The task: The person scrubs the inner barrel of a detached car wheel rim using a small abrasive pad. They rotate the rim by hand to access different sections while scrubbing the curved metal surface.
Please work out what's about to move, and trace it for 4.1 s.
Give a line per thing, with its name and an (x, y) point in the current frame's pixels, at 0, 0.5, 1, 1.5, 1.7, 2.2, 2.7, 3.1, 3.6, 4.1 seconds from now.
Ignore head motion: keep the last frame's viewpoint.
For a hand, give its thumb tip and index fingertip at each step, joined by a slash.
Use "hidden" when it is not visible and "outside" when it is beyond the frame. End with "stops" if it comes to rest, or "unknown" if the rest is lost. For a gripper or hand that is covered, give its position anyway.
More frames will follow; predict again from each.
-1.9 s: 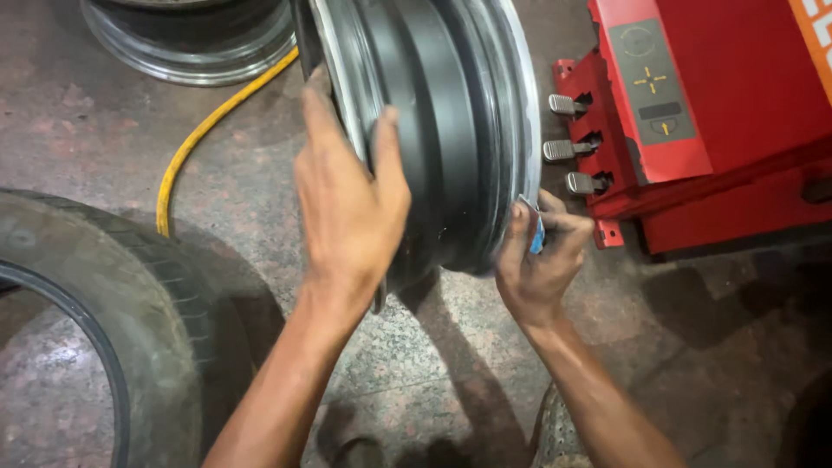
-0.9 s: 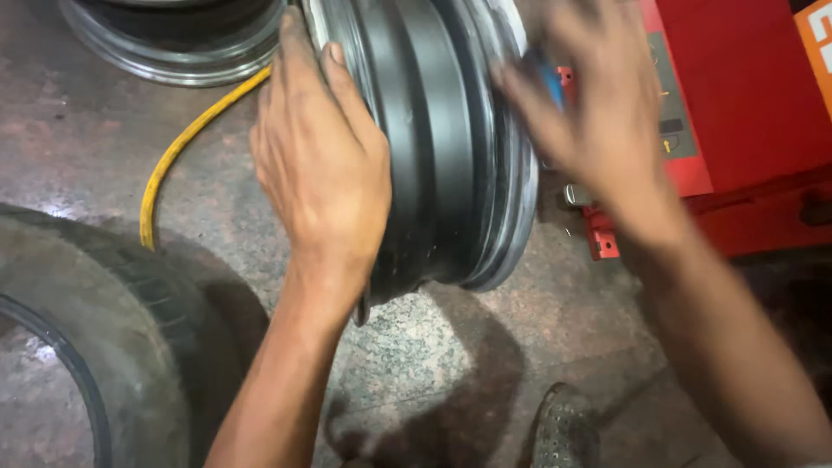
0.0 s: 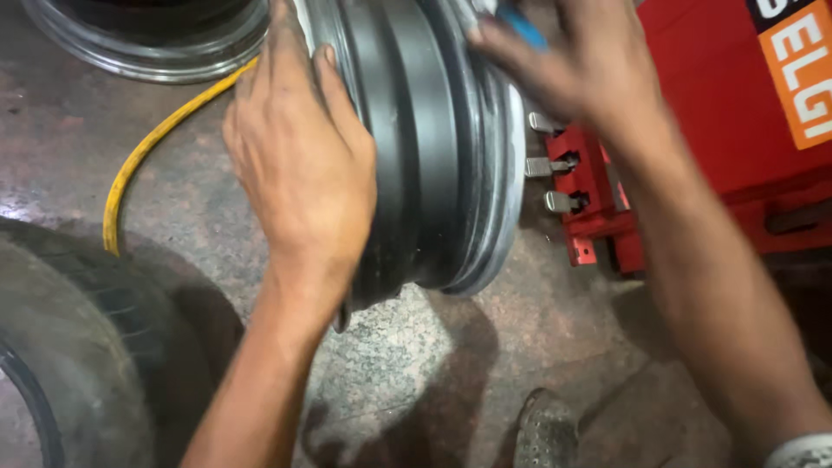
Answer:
small abrasive pad: (510, 23) (509, 43) (509, 62) (506, 99) (505, 113) (495, 83) (485, 53) (476, 27) (503, 109) (487, 22)
left hand: (321, 59)/(276, 4) (317, 60)/(274, 7) (328, 47)/outside (327, 49)/(289, 8) (324, 49)/(283, 2) (326, 63)/(287, 15) (320, 56)/outside (323, 62)/outside (331, 84)/(272, 1) (330, 87)/(269, 2)

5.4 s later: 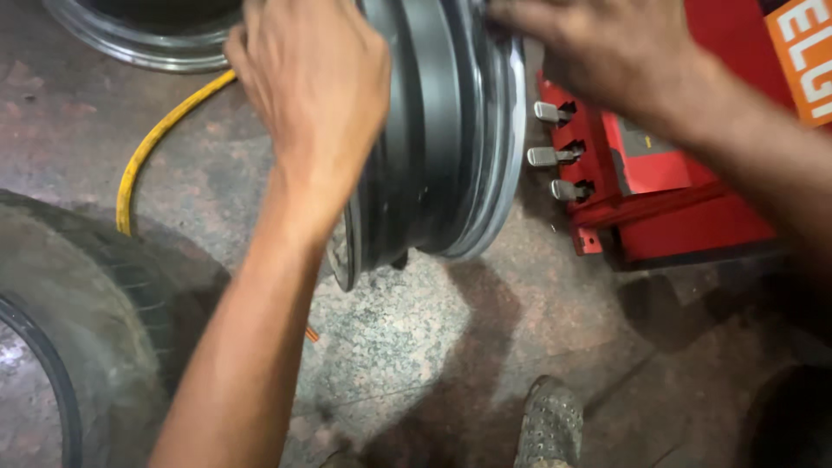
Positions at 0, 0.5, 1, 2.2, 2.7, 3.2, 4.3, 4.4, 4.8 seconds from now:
dark grey steel wheel rim: (416, 120) (412, 103) (403, 124) hidden hidden (400, 91) (396, 89) (398, 90) (391, 88)
small abrasive pad: hidden (514, 90) hidden hidden hidden hidden hidden (494, 46) hidden
left hand: (340, 13)/outside outside (365, 140)/(305, 66) unknown
right hand: (520, 76)/(499, 60) (525, 70)/(501, 54) outside (553, 85)/(500, 66) (522, 118)/(486, 95) (517, 124)/(486, 110) (522, 84)/(483, 78) (539, 81)/(496, 66) (516, 114)/(481, 107)

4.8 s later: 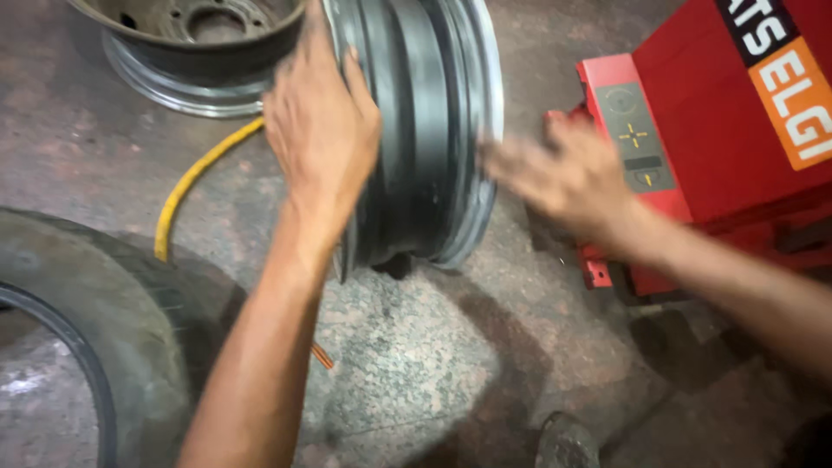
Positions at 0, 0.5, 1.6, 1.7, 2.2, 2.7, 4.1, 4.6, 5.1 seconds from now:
dark grey steel wheel rim: (400, 130) (403, 140) (411, 172) (418, 169) (412, 187) (400, 188) (418, 185) (435, 202) (413, 182)
small abrasive pad: hidden hidden (491, 91) (505, 108) hidden hidden hidden (550, 156) (501, 161)
left hand: (351, 56)/outside (353, 120)/(305, 56) (357, 121)/(323, 60) (354, 129)/(320, 65) (339, 167)/(315, 115) (359, 59)/(350, 59) (357, 112)/(332, 57) (364, 190)/(359, 206) (370, 277)/(363, 265)
right hand: (517, 155)/(483, 147) (508, 84)/(477, 84) (522, 94)/(489, 89) (528, 129)/(495, 122) (590, 150)/(539, 138) (570, 149)/(508, 133) (553, 180)/(511, 156) (549, 179)/(538, 137) (518, 184)/(500, 151)

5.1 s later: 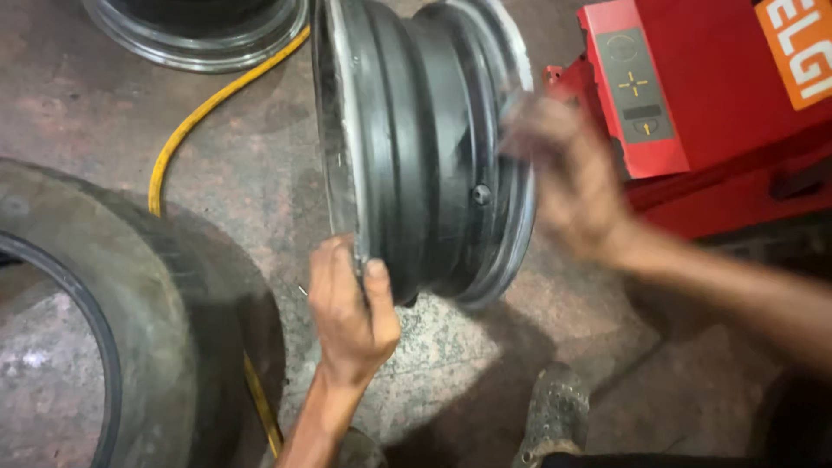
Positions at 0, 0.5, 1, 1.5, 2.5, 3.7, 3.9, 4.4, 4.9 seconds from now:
dark grey steel wheel rim: (422, 149) (446, 169) (437, 172) (439, 165) (428, 161) (439, 163) (442, 170) (434, 174) (429, 160)
small abrasive pad: (520, 127) (534, 116) (534, 158) (534, 197) hidden hidden (539, 152) (545, 135) (550, 117)
left hand: (378, 252)/(369, 238) (406, 60)/(355, 31) (368, 74)/(354, 48) (363, 53)/(359, 38) (366, 76)/(318, 2) (373, 104)/(333, 36) (373, 98)/(339, 34) (368, 95)/(332, 34) (374, 99)/(327, 46)
right hand: (536, 152)/(520, 116) (581, 138)/(528, 133) (563, 164)/(533, 158) (578, 174)/(539, 181) (567, 143)/(529, 146) (570, 114)/(533, 113) (570, 144)/(535, 137) (583, 142)/(543, 126) (605, 128)/(554, 115)

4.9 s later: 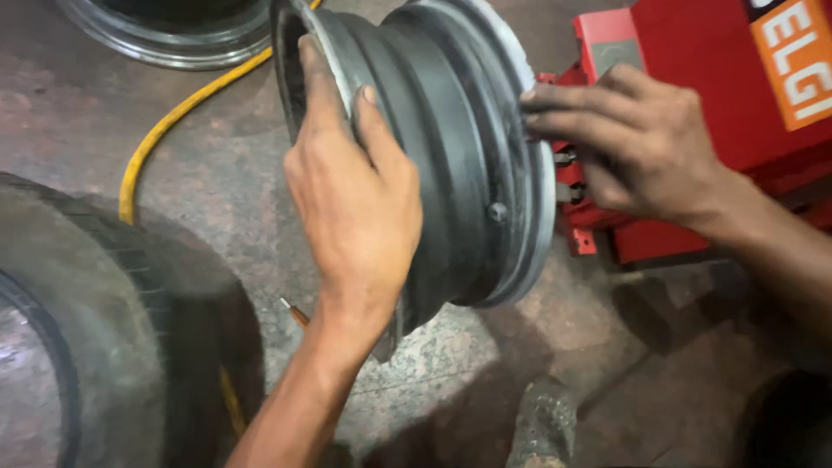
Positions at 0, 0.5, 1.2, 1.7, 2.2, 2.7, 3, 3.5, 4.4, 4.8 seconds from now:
dark grey steel wheel rim: (419, 162) (433, 177) (434, 176) (408, 141) (409, 133) (412, 133) (405, 135) (414, 129) (430, 152) (429, 161)
small abrasive pad: (536, 120) (518, 177) (495, 250) (517, 150) (520, 102) (491, 16) (481, 3) (506, 52) (548, 136) (564, 132)
left hand: (364, 102)/(316, 48) (386, 159)/(328, 95) (380, 88)/(336, 26) (356, 59)/outside (366, 70)/(304, 8) (369, 76)/(302, 10) (377, 94)/(308, 25) (379, 122)/(312, 50) (401, 136)/(339, 74) (376, 68)/(328, 28)
right hand: (588, 131)/(539, 118) (551, 51)/(515, 48) (490, 280)/(462, 262) (539, 176)/(518, 129) (548, 150)/(522, 83) (552, 121)/(507, 39) (530, 96)/(494, 23) (534, 124)/(513, 53) (559, 201)/(544, 133) (552, 125)/(573, 98)

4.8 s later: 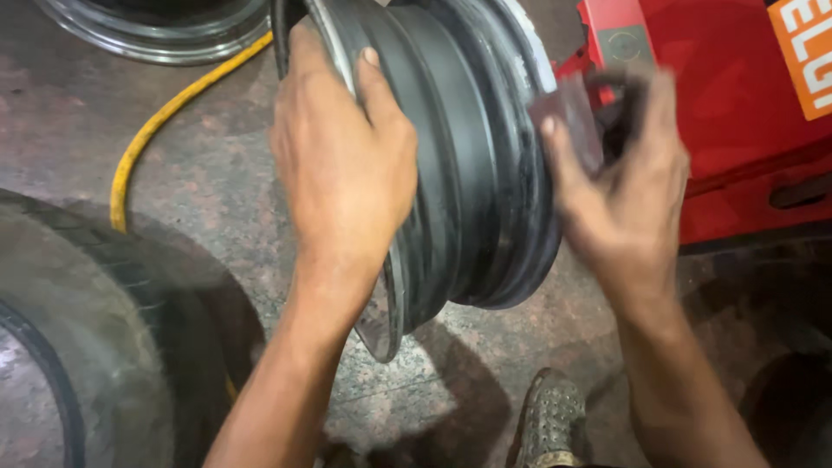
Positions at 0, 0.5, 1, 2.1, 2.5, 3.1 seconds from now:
small abrasive pad: (567, 124) (526, 41) hidden (504, 41) (510, 56) (565, 196)
left hand: (362, 60)/(307, 17) (366, 102)/(316, 54) (373, 101)/(303, 33) (373, 111)/(309, 40) (364, 104)/(321, 48) (364, 75)/(315, 5)
right hand: (554, 116)/(575, 86) (517, 35)/(546, 23) unknown

